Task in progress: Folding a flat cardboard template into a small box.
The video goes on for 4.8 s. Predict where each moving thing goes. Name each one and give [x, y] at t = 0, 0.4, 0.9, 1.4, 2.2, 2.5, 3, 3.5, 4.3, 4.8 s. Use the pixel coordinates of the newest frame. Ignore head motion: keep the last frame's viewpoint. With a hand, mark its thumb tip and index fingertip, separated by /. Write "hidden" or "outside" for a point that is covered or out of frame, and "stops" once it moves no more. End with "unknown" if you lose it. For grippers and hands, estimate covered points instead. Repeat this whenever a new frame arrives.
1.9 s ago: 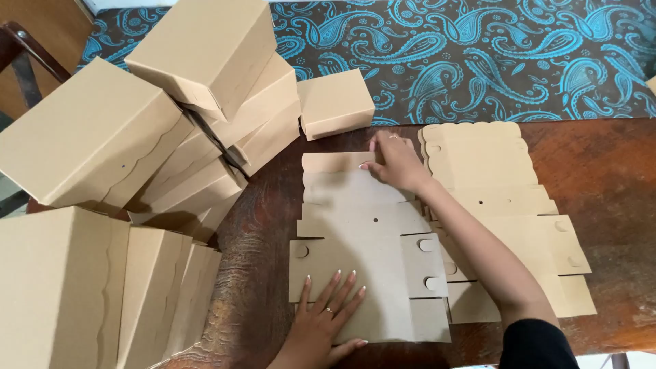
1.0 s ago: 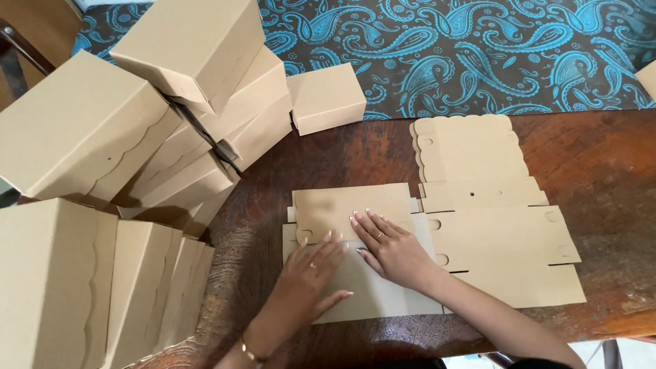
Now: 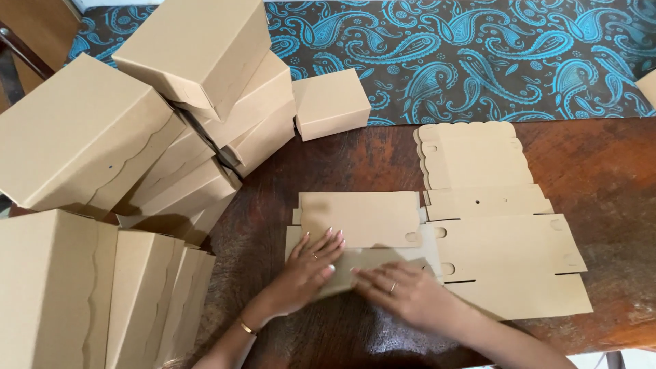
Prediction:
scalloped cardboard box template: [361, 241] [361, 239] [358, 235] [358, 234] [352, 227] [351, 228] [351, 221] [350, 217] [360, 243] [358, 254]
left hand: [333, 267]/[344, 243] [330, 259]/[325, 222] [345, 286]/[350, 251] [335, 282]/[333, 248] [301, 236]/[294, 218] [301, 232]/[277, 202] [309, 232]/[293, 209] [301, 236]/[298, 219] [227, 252]/[293, 208] [272, 262]/[273, 190]
right hand: [380, 293]/[355, 287] [372, 259]/[366, 245] [356, 301]/[355, 248] [384, 267]/[375, 248] [412, 228]/[410, 228] [406, 218]/[408, 225] [406, 219]/[415, 196] [407, 221]/[406, 210] [498, 210]/[423, 209] [464, 211]/[451, 162]

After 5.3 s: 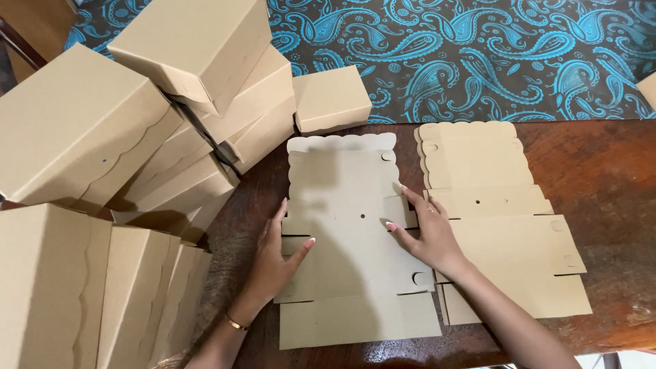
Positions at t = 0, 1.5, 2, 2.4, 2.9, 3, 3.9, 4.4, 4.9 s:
scalloped cardboard box template: [354, 244] [346, 255] [348, 269] [356, 279] [355, 266] [357, 262] [345, 245] [349, 245] [347, 238]
left hand: [313, 241]/[285, 199] [304, 191]/[272, 169] [304, 213]/[307, 165] [320, 200]/[314, 179] [309, 192]/[314, 168] [310, 193]/[316, 169] [304, 187]/[305, 162] [304, 185]/[306, 162] [299, 184]/[313, 164]
right hand: [388, 230]/[402, 190] [379, 184]/[401, 152] [386, 195]/[370, 159] [379, 189]/[369, 161] [383, 181]/[370, 164] [384, 181]/[372, 164] [378, 185]/[369, 165] stops

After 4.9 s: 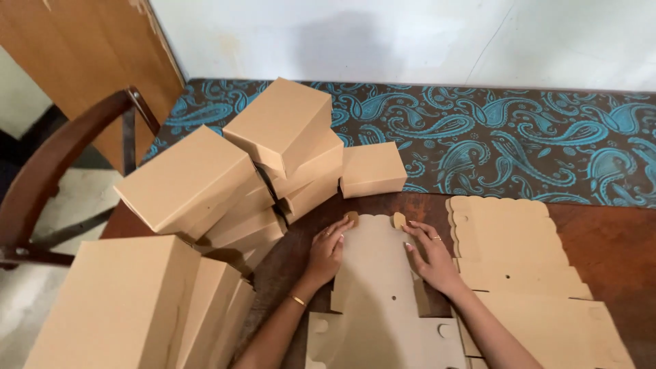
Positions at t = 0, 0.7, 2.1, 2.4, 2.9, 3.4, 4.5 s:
left hand: [340, 240]/[354, 223] [343, 240]/[337, 209] [374, 280]/[373, 232] [380, 287]/[373, 233] [380, 298]/[374, 235] [381, 297]/[372, 232] [355, 270]/[350, 233]
right hand: [410, 248]/[404, 230] [414, 240]/[419, 220] [394, 259]/[394, 238] [390, 263]/[393, 235] [397, 271]/[400, 241] [462, 336]/[475, 297] outside/[408, 335]

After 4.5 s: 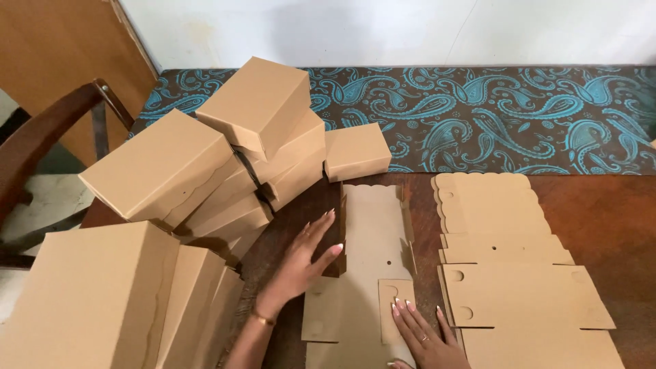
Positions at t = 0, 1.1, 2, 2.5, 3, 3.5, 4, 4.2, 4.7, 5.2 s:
scalloped cardboard box template: [373, 282] [370, 269] [370, 265] [365, 263] [370, 261] [372, 261] [371, 261] [371, 268] [376, 273] [378, 285]
left hand: [339, 249]/[333, 213] [377, 346]/[361, 289] [379, 337]/[360, 283] [347, 314]/[327, 274] [337, 347]/[316, 304] [364, 355]/[365, 319] [355, 340]/[354, 323] [363, 366]/[360, 332] [352, 335]/[349, 306] [354, 355]/[353, 318]
right hand: [386, 361]/[396, 311] [380, 337]/[384, 288] [447, 353]/[418, 326] [395, 354]/[387, 322] [398, 350]/[390, 317] [387, 359]/[386, 319] [404, 352]/[406, 310] [416, 349]/[399, 330] [408, 330]/[420, 307] [417, 330]/[416, 322]

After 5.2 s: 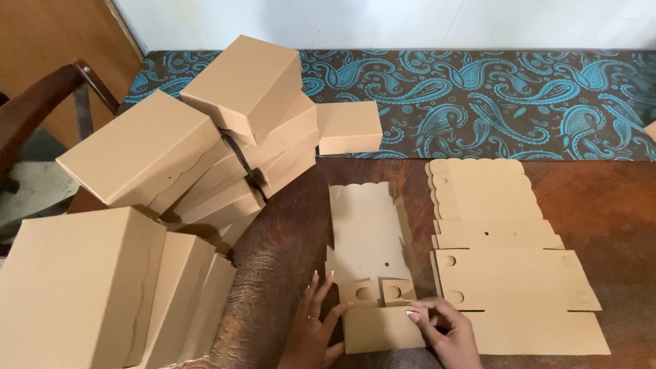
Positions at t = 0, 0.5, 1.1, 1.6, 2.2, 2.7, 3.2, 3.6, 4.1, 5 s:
scalloped cardboard box template: [374, 272] [376, 279] [378, 280] [377, 274] [376, 288] [377, 288] [378, 291] [374, 289] [371, 300] [375, 309]
left hand: [350, 340]/[349, 304] [353, 336]/[341, 305] [356, 343]/[344, 296] [355, 324]/[349, 302] [350, 316]/[340, 314] [347, 317]/[344, 301] [367, 348]/[351, 289] [362, 338]/[338, 278] [363, 342]/[338, 295] [355, 344]/[344, 292]
right hand: [412, 315]/[411, 307] [411, 347]/[411, 301] [402, 340]/[397, 306] [407, 323]/[402, 296] [408, 310]/[400, 303] [405, 315]/[413, 303] [403, 307]/[422, 277] [383, 347]/[403, 278] [388, 349]/[393, 301] [418, 320]/[393, 299]

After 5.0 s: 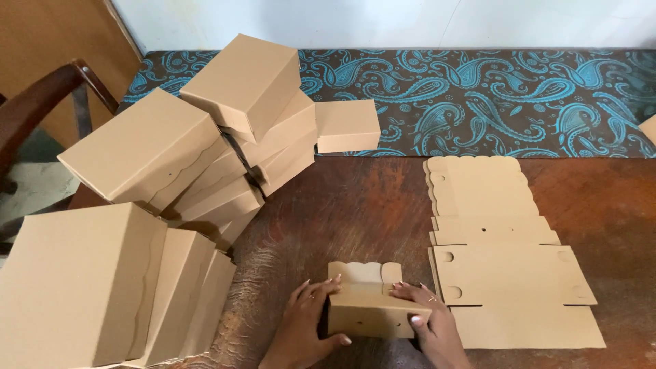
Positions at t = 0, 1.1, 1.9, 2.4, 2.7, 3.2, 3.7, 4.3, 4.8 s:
scalloped cardboard box template: [373, 304] [373, 281] [366, 301] [365, 300] [372, 282] [370, 279] stops
left hand: [354, 338]/[342, 288] [347, 300]/[335, 281] [349, 331]/[336, 286] [344, 327]/[334, 283] [342, 304]/[333, 290] [344, 298]/[336, 291] [348, 299]/[326, 268] [348, 301]/[324, 276] [348, 302]/[320, 263]
right hand: [416, 315]/[391, 294] [390, 308]/[390, 297] [396, 316]/[386, 286] [391, 309]/[378, 291] [395, 302]/[397, 294] [393, 297]/[400, 275] [389, 297]/[399, 280] [389, 295]/[399, 273] [389, 296]/[410, 255]

